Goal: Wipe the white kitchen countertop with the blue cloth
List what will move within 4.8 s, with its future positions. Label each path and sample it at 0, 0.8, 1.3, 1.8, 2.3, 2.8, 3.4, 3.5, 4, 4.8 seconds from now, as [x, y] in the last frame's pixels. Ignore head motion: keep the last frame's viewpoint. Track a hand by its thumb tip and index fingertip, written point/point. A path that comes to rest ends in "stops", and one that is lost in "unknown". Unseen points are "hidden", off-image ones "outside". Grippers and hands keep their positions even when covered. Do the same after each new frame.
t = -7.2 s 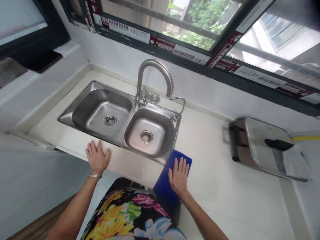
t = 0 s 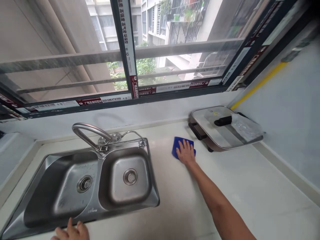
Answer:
blue cloth: [183, 148] [178, 131] [154, 137] [158, 168] [165, 209] [155, 163] [156, 135] [155, 135] [157, 158] [185, 216]
right hand: [178, 149]/[180, 142] [172, 130]/[177, 126] [150, 139]/[149, 132] [155, 172]/[151, 166] [165, 214]/[157, 205] [153, 166]/[150, 162] [154, 137]/[151, 131] [154, 137]/[150, 132] [155, 161]/[150, 156] [183, 219]/[178, 203]

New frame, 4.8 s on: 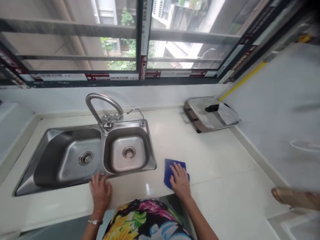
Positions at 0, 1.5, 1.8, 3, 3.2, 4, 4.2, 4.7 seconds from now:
blue cloth: [175, 174] [220, 202] [202, 193] [264, 232] [250, 201] [267, 193] [258, 194] [242, 215]
left hand: [108, 181]/[108, 175] [154, 176]/[155, 166] [166, 167]/[167, 157] [184, 150]/[181, 141] [184, 150]/[180, 141] [182, 149]/[178, 140] stops
right hand: [173, 176]/[171, 166] [214, 195]/[223, 191] [194, 188]/[201, 180] [254, 222]/[269, 225] [241, 193]/[252, 190] [258, 185]/[268, 184] [251, 188]/[260, 186] [234, 209]/[244, 205]

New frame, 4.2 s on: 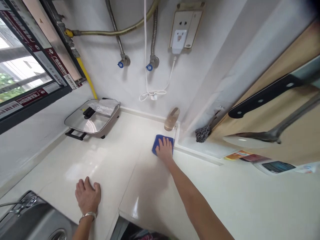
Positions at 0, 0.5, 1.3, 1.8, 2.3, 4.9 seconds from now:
blue cloth: [163, 145] [165, 173] [167, 184] [166, 182] [166, 188] [153, 127]
left hand: [96, 184]/[88, 177] [95, 187]/[87, 179] [164, 182]/[166, 173] [162, 183]/[165, 174] [162, 212]/[162, 208] [160, 129]/[160, 123]
right hand: [158, 147]/[160, 139] [160, 175]/[162, 164] [192, 211]/[191, 201] [177, 193]/[179, 182] [176, 216]/[170, 203] unknown

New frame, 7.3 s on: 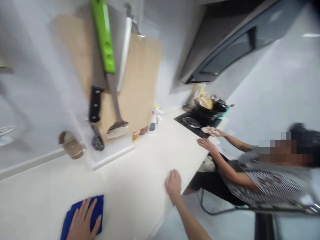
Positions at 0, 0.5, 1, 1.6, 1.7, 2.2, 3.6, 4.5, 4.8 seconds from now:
blue cloth: [83, 217] [46, 199] [57, 170] [77, 188] [85, 185] [118, 177] [112, 174] [152, 172] [157, 170]
left hand: [98, 216]/[95, 199] [62, 188]/[56, 181] [68, 163]/[62, 159] [90, 178]/[81, 173] [96, 178]/[87, 173] [128, 177]/[124, 167] [122, 169]/[117, 162] [161, 172]/[155, 163] [152, 165]/[152, 160]

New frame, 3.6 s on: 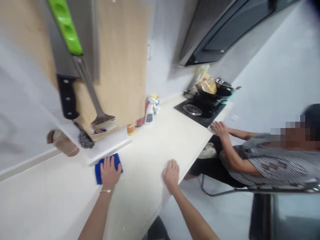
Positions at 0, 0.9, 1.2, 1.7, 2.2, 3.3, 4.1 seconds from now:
blue cloth: [109, 169] [150, 164] [154, 162] [157, 162] [158, 140] [147, 142] [174, 166]
left hand: [118, 164]/[113, 157] [158, 163]/[152, 155] [149, 158]/[148, 153] [104, 184]/[98, 178] [104, 185]/[98, 178] [104, 185]/[97, 178] [107, 183]/[100, 175]
right hand: [167, 170]/[170, 162] [168, 170]/[169, 160] [158, 169]/[158, 158] [152, 173]/[149, 164] [155, 146]/[155, 138] [142, 149]/[142, 139] [173, 176]/[170, 162]

